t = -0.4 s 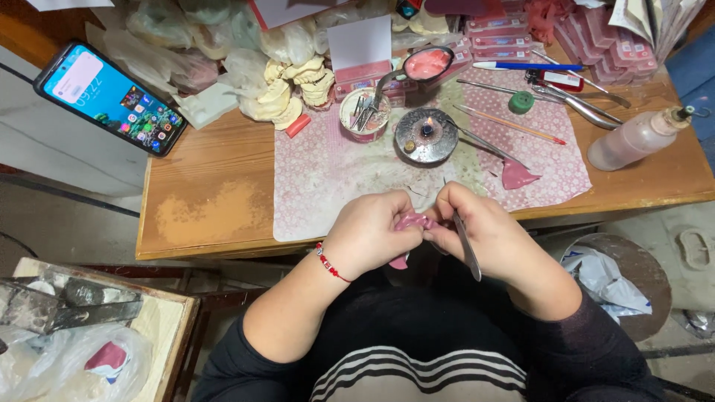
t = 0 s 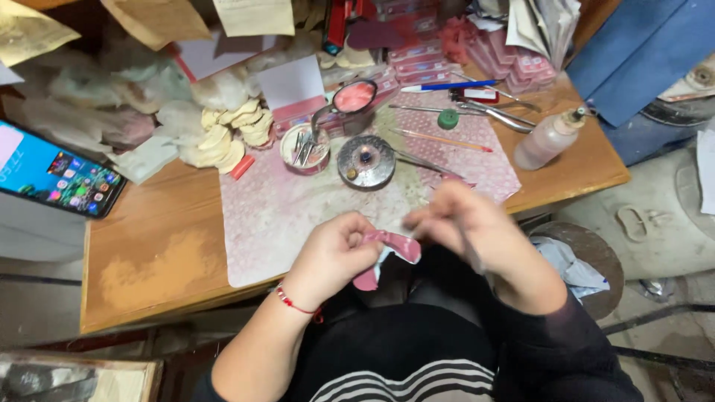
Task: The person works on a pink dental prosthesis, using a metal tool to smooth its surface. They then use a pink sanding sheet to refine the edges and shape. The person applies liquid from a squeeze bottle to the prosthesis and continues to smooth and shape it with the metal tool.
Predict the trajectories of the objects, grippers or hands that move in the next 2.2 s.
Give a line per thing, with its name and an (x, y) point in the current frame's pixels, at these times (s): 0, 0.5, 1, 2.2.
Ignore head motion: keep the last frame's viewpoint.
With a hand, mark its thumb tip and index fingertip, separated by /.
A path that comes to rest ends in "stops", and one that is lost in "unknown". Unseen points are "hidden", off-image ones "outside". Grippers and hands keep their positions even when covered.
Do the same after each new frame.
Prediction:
pink dental prosthesis: (387, 252) (362, 225) (357, 210) (348, 236)
flat metal wax knife: (468, 245) (552, 171) (418, 259) (569, 161)
translucent squeeze bottle with nozzle: (547, 140) (542, 139) (388, 230) (559, 131)
left hand: (378, 249)/(378, 242) (354, 226)/(348, 198) (354, 223)/(323, 176) (345, 236)/(354, 220)
right hand: (422, 225)/(435, 221) (521, 150)/(569, 150) (375, 253)/(419, 244) (537, 142)/(583, 145)

